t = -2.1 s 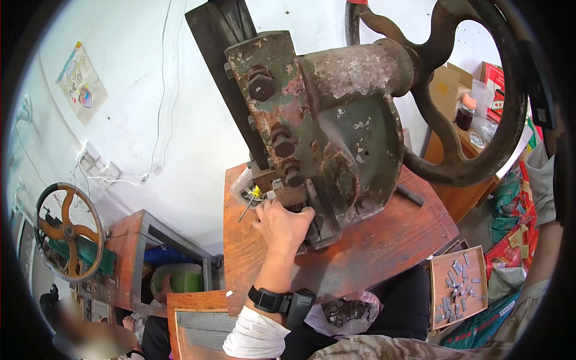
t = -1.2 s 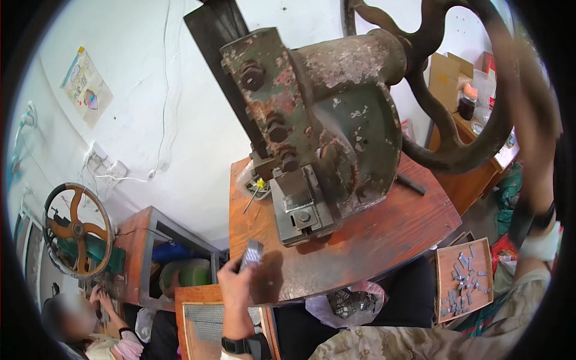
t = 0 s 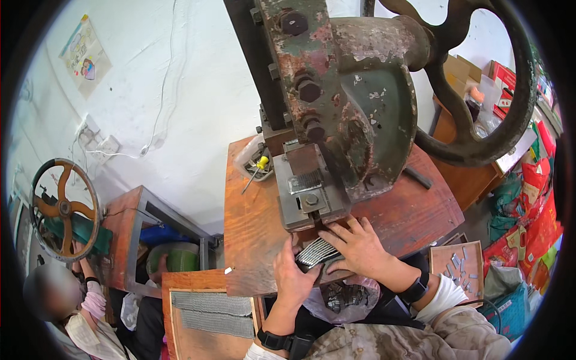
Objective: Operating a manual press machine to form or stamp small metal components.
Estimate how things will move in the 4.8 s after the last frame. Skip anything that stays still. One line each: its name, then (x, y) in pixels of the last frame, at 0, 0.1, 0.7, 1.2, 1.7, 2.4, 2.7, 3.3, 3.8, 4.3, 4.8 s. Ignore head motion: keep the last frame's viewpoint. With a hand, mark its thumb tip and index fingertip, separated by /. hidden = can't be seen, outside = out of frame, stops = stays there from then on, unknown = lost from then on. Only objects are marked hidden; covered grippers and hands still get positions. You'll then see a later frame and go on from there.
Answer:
bunch of thin metal strips: (316, 253) (315, 253) (315, 253) (327, 247) (289, 274) (312, 314) (325, 308) hidden hidden hidden hidden
left hand: (318, 265)/(288, 235) (318, 266)/(286, 235) (318, 266)/(281, 236) (337, 254)/(318, 235) (261, 253)/(296, 255) (290, 296)/(319, 302) (314, 290)/(328, 297) (192, 328)/(181, 327) (194, 319)/(185, 314) (196, 322)/(187, 314) (193, 326)/(186, 323)
right hand: (331, 274)/(322, 234) (328, 273)/(321, 233) (336, 280)/(317, 254) (351, 252)/(351, 231) (353, 251)/(354, 236) (352, 248)/(353, 236) (356, 246)/(356, 234) (367, 243)/(365, 234) (382, 234)/(379, 226) (386, 232)/(383, 224) (381, 237)/(379, 226)

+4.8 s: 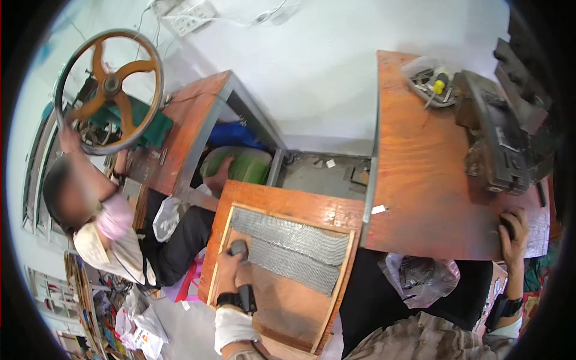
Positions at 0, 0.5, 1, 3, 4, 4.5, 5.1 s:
bunch of thin metal strips: (239, 250) (428, 154) (478, 139) (485, 140) (474, 142) (485, 133) (424, 175)
left hand: (239, 257)/(231, 250) (435, 165)/(418, 143) (489, 126)/(471, 110) (466, 134)/(467, 117) (467, 136)/(466, 126) (506, 146)/(480, 113) (433, 184)/(414, 168)
right hand: (502, 229)/(506, 218) (487, 232)/(493, 220) (482, 235)/(487, 221) unknown

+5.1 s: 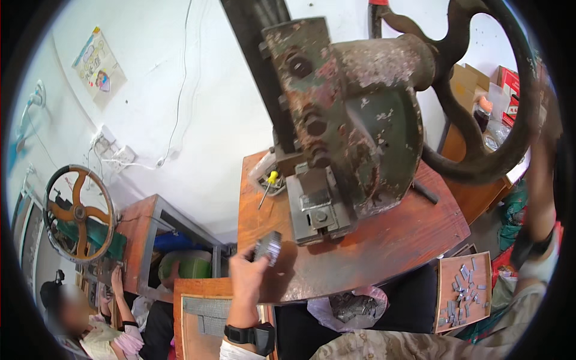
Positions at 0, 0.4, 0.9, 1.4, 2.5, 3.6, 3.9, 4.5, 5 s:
bunch of thin metal strips: (267, 248) (299, 266) (295, 268) (297, 267) (294, 311) hidden hidden hidden hidden
bunch of thin metal strips: hidden hidden hidden hidden hidden (209, 327) (208, 327) (196, 317) (297, 201)
left hand: (271, 253)/(264, 245) (298, 280)/(286, 261) (295, 281)/(283, 265) (306, 266)/(287, 258) (301, 309)/(292, 305) (211, 329)/(205, 323) (211, 330)/(206, 324) (201, 320)/(196, 317) (304, 206)/(291, 199)
right hand: (517, 140)/(524, 104) (324, 297)/(315, 270) (308, 298)/(295, 266) (321, 286)/(322, 259) (389, 278)/(387, 266) (407, 250)/(406, 250) (404, 252)/(402, 252) (386, 260)/(387, 258) (375, 269)/(375, 263)

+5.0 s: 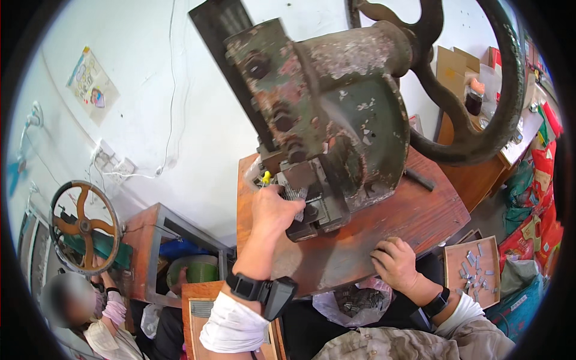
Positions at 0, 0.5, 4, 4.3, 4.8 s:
bunch of thin metal strips: (292, 195) (302, 194) (287, 192) (278, 222) (303, 264)
left hand: (299, 200)/(287, 194) (285, 195)/(289, 184) (297, 192)/(284, 181) (275, 238)/(260, 229) (307, 276)/(281, 250)

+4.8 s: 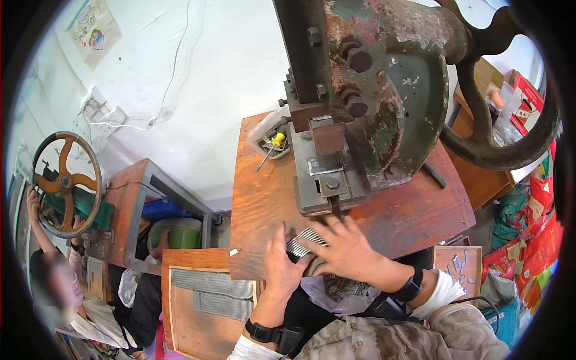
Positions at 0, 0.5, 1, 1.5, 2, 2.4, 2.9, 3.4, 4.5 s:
bunch of thin metal strips: (306, 242) (285, 250) (324, 300) hidden hidden hidden hidden hidden hidden
bunch of thin metal strips: hidden hidden hidden hidden (205, 301) (204, 299) (234, 231) (321, 170) (325, 162)
left hand: (308, 256)/(283, 224) (292, 244)/(290, 238) (315, 291)/(319, 295) (201, 299)/(192, 301) (207, 304)/(200, 296) (207, 303)/(198, 297) (235, 235)/(231, 225) (321, 156)/(313, 144) (304, 161)/(300, 141)
right hand: (318, 273)/(302, 240) (337, 251)/(337, 227) (333, 252)/(331, 234) (348, 246)/(344, 232) (352, 244)/(349, 231) (350, 244)/(347, 229) (336, 253)/(336, 241) (344, 248)/(344, 234) (324, 174)/(342, 141)

